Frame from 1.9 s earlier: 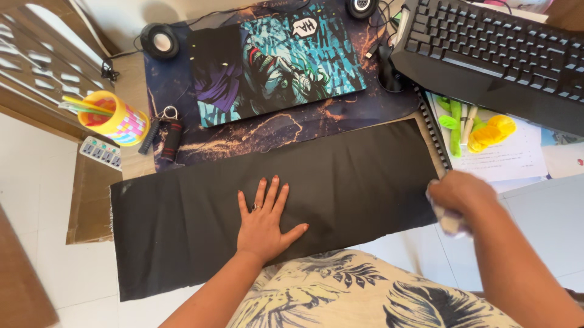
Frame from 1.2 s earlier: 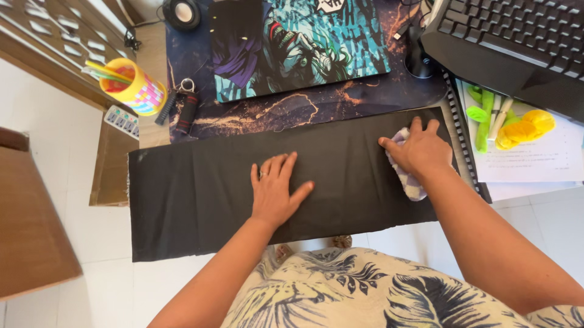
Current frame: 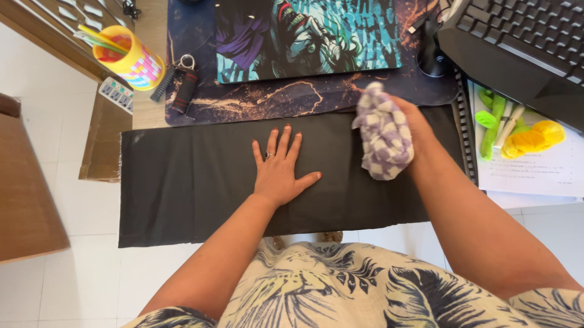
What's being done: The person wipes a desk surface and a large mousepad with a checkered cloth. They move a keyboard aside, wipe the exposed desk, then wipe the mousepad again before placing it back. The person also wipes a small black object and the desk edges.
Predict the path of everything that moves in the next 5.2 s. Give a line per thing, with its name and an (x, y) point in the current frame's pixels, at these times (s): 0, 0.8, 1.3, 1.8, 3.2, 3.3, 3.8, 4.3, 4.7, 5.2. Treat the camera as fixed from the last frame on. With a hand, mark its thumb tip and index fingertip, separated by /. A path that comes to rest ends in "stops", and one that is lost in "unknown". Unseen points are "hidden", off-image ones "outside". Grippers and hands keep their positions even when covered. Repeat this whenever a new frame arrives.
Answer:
purple and white checkered cloth: (383, 133) (366, 119) (371, 149) (424, 175) (429, 154) (419, 170) (435, 211) (437, 208) stops
long black fabric mat: (287, 177) (293, 171) (292, 178) (298, 172) (292, 170) (290, 168) (300, 167) (296, 173) stops
left hand: (319, 177)/(297, 135) (338, 171)/(316, 129) (341, 169)/(318, 127) (298, 188)/(268, 149) (295, 184)/(265, 145) (294, 184)/(264, 144) (301, 224)/(287, 172) (300, 225)/(287, 182) (300, 228)/(287, 184) (290, 240)/(282, 183)
right hand: (385, 96)/(372, 103) (377, 81)/(352, 83) (368, 112)/(356, 121) (397, 150)/(430, 124) (411, 126)/(434, 115) (390, 147)/(427, 128) (403, 187)/(452, 159) stops

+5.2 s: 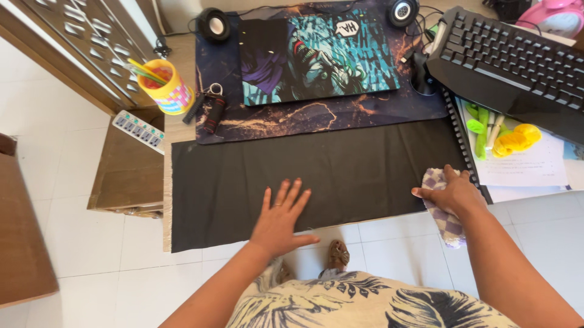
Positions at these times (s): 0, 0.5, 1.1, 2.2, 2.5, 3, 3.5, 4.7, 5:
purple and white checkered cloth: (444, 208) (442, 207) (439, 204) (384, 174) (276, 186) (409, 162) (272, 171) (411, 150) (434, 148)
long black fabric mat: (316, 180) (321, 180) (320, 180) (321, 183) (326, 179) stops
left hand: (319, 241)/(308, 189) (289, 243)/(274, 188) (292, 239)/(274, 188) (265, 195)/(247, 172) (263, 197)/(246, 172) (264, 194)/(242, 168) (265, 196)/(247, 170) stops
right hand: (413, 194)/(448, 165) (413, 195)/(447, 168) (414, 192)/(443, 166) (357, 152)/(379, 132) (270, 185)/(272, 155) (398, 170)/(401, 161) (277, 189)/(271, 175) (395, 159)/(401, 143) (415, 154)/(428, 143)

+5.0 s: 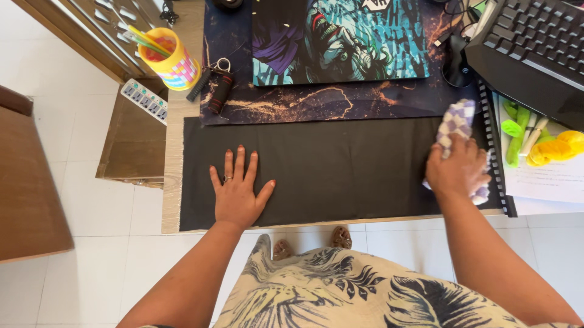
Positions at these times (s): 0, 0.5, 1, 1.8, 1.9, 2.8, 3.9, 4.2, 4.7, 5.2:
purple and white checkered cloth: (459, 141) (466, 139) (430, 162) (460, 167) (460, 163) (441, 164) (448, 165) stops
spiral-bound notebook: (542, 160) (542, 160) (542, 160) (558, 155) (557, 155) (556, 161) (547, 161) (547, 157) (545, 157) (542, 157)
left hand: (272, 183)/(254, 153) (277, 182)/(258, 153) (279, 180)/(260, 152) (281, 180)/(261, 151) (280, 181)/(261, 152) (280, 182)/(261, 153) (285, 181)/(266, 152) (285, 181)/(265, 151) (290, 194)/(269, 157) (270, 237)/(257, 176)
right hand: (436, 147)/(453, 136) (448, 147)/(460, 135) (437, 162)/(439, 156) (466, 153)/(502, 148) (460, 151)/(488, 158) (440, 150)/(486, 148) (452, 149)/(478, 158) (453, 152)/(477, 157) stops

